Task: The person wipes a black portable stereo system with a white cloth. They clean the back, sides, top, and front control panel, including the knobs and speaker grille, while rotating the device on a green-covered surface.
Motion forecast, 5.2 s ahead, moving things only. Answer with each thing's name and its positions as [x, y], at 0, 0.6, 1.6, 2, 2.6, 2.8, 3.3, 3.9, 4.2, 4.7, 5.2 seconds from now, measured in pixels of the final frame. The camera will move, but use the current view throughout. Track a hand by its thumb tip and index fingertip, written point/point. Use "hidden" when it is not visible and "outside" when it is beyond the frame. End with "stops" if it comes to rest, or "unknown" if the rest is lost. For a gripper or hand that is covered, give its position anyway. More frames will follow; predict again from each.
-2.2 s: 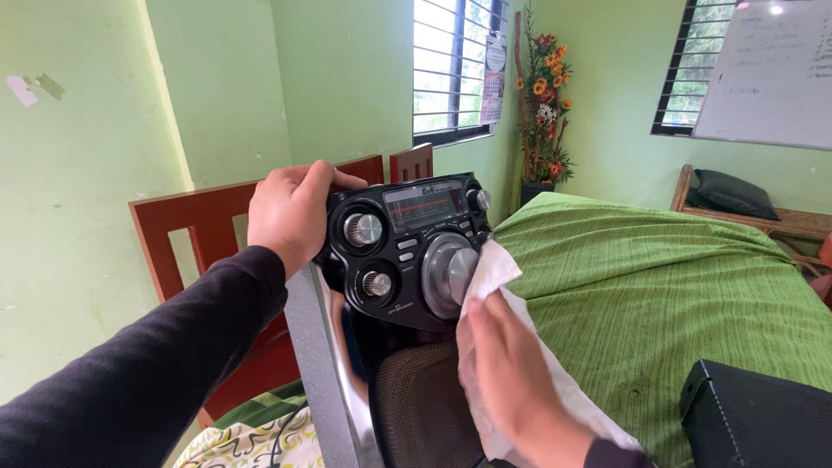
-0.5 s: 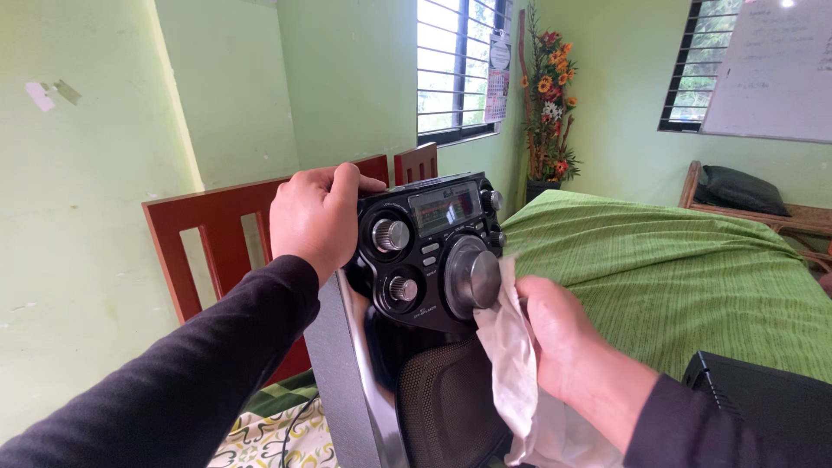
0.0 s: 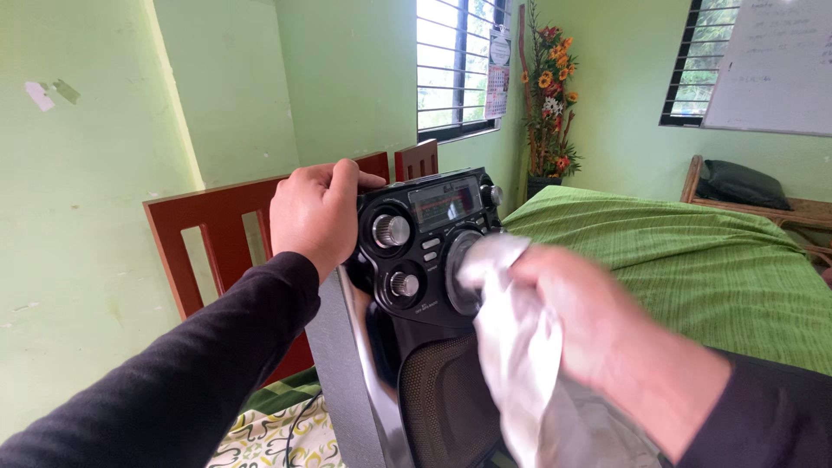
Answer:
white cloth: [520, 358] [529, 428] [540, 394] [518, 381] [516, 441] [525, 451] [578, 400] [499, 411] [515, 387] [531, 408] [515, 428]
right hand: [513, 273]/[488, 264] [508, 343]/[460, 310] [513, 315]/[491, 310] [473, 238]/[450, 227] [444, 295]/[418, 266] [459, 316]/[431, 274] [464, 347]/[423, 314] [445, 266]/[420, 251] [471, 196]/[454, 176] [464, 274]/[423, 234] [450, 292]/[415, 267]

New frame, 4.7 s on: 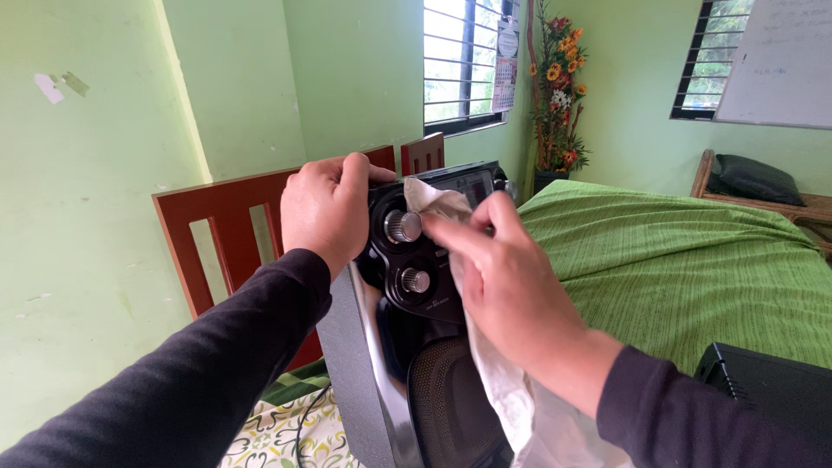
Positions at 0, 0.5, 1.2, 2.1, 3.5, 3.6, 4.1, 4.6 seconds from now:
black portable stereo: [416, 320] [413, 320] [415, 320] [414, 320] [393, 327] [381, 328] [413, 319] [405, 322]
white cloth: [533, 396] [517, 416] [532, 383] [520, 396] [477, 392] [478, 380] [507, 347] [493, 375]
right hand: [467, 264]/[426, 225] [453, 282]/[418, 257] [493, 204]/[454, 149] [457, 243]/[419, 203] [397, 270]/[371, 267] [390, 243]/[372, 241] [505, 166]/[496, 138] [454, 235]/[415, 202]

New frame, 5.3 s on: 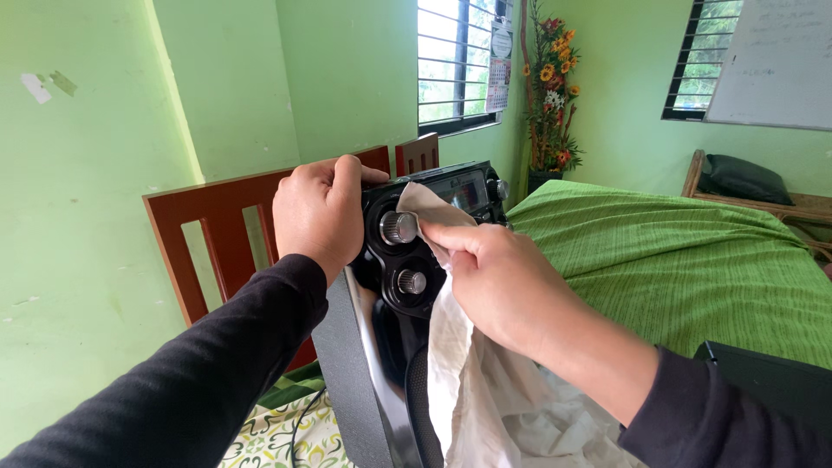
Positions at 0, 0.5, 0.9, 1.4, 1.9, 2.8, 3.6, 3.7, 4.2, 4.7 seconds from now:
black portable stereo: [403, 325] [402, 324] [403, 326] [412, 324] [388, 332] [428, 334] [434, 328] [436, 329] [389, 339] [442, 325]
white cloth: [487, 383] [483, 390] [469, 398] [508, 359] [492, 369] [528, 342] [533, 347] [534, 348] [503, 352] [557, 337]
left hand: [348, 162]/[379, 177] [349, 164]/[378, 179] [347, 164]/[377, 181] [348, 165]/[379, 183] [372, 175]/[382, 197] [515, 231]/[471, 187] [501, 252]/[430, 133] [500, 257]/[425, 126] [447, 150]/[384, 82] [459, 178]/[418, 116]
right hand: [455, 252]/[426, 227] [458, 276]/[421, 231] [444, 271]/[411, 244] [517, 212]/[493, 192] [425, 185]/[405, 162] [492, 230]/[456, 203] [468, 224]/[451, 206] [457, 228]/[438, 202] [383, 235]/[369, 218] [469, 174]/[478, 162]

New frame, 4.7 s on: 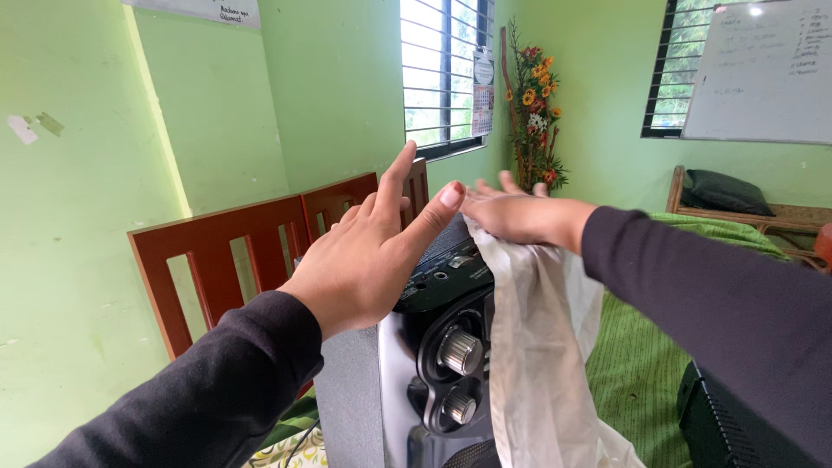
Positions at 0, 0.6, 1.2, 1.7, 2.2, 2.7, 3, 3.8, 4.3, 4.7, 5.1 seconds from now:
black portable stereo: [429, 354] [353, 378] [417, 358] [372, 375] [389, 365] [371, 378] [375, 374] [422, 354] [425, 359] [428, 350] [429, 348]
white cloth: [546, 358] [474, 387] [532, 358] [490, 371] [501, 366] [486, 375] [489, 373] [538, 347] [543, 357] stops
left hand: [439, 207]/[398, 147] [399, 166]/[387, 118] [415, 187]/[382, 145] [404, 178]/[378, 137] [404, 172]/[380, 142] [405, 172]/[382, 146] [422, 216]/[438, 140] [450, 215]/[457, 247] [458, 243]/[450, 238] [468, 242]/[452, 240] [465, 219]/[466, 248]
right hand: [451, 200]/[460, 186] [370, 269]/[364, 227] [440, 200]/[458, 179] [394, 247]/[383, 205] [406, 218]/[401, 181] [395, 243]/[373, 199] [404, 244]/[375, 195] [465, 195]/[461, 189] [467, 204]/[474, 189] [479, 217]/[473, 194] [496, 205]/[489, 199]

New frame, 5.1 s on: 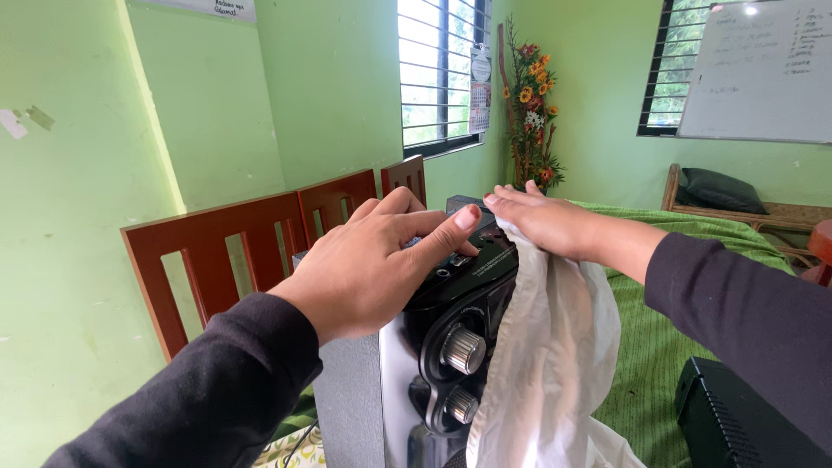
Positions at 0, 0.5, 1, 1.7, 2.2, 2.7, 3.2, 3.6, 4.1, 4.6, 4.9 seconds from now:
black portable stereo: [429, 351] [394, 373] [423, 358] [425, 355] [400, 367] [415, 350] [408, 350] [375, 349] [359, 342] [387, 327] [404, 321]
white cloth: [549, 358] [500, 429] [550, 388] [544, 379] [477, 416] [524, 395] [526, 393] [486, 377] [471, 363] [462, 368] [459, 385]
left hand: [466, 219]/[466, 248] [411, 191]/[415, 156] [419, 210]/[450, 191] [415, 184]/[438, 199] [405, 177]/[430, 157] [411, 170]/[438, 200] [404, 172]/[427, 217] [343, 178]/[362, 211] [399, 229]/[373, 227] [407, 212]/[391, 202] [397, 207]/[389, 195]
right hand: [497, 203]/[489, 197] [419, 292]/[392, 252] [531, 211]/[491, 210] [538, 210]/[498, 209] [481, 294]/[430, 256] [523, 227]/[484, 221] [500, 194]/[474, 207] [452, 194]/[448, 212] [440, 196]/[440, 208] [488, 257]/[505, 213] [481, 321]/[506, 281]

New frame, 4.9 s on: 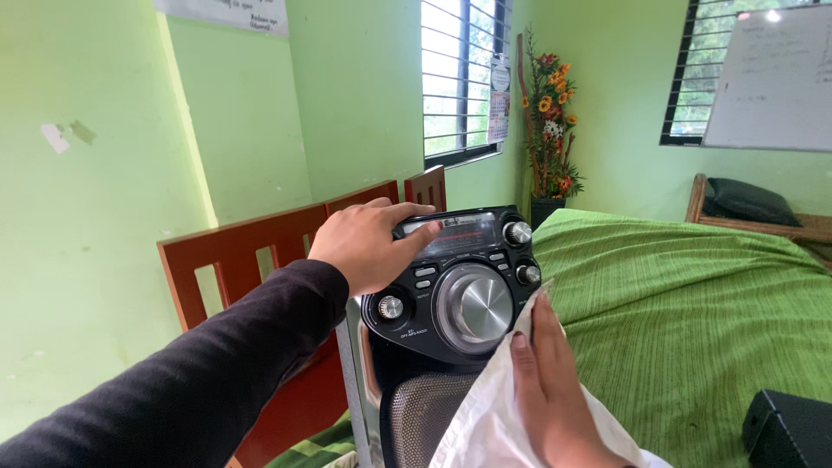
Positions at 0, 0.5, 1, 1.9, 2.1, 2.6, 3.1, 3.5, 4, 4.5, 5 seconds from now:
black portable stereo: [445, 344] [443, 350] [431, 355] [433, 336] [439, 335] [429, 337] [436, 342] [437, 343] [435, 346] [424, 348] [404, 346]
white cloth: [501, 409] [541, 378] [527, 392] [510, 393] [523, 395] [523, 395] [542, 390] [510, 432] [530, 409] [524, 362] [506, 357]
left hand: [435, 229]/[423, 215] [432, 232]/[416, 218] [408, 206]/[403, 232] [402, 208]/[399, 214] [403, 208]/[397, 218] [403, 211]/[396, 223] [411, 220]/[400, 216] stops
right hand: [521, 342]/[542, 300] [576, 232]/[574, 230] [437, 333]/[419, 288] [429, 382]/[386, 333] [418, 408]/[374, 361] [469, 397]/[419, 360] [563, 265]/[562, 248] [517, 338]/[521, 287] [519, 250]/[523, 234] [441, 360]/[448, 285] [421, 311]/[438, 246]

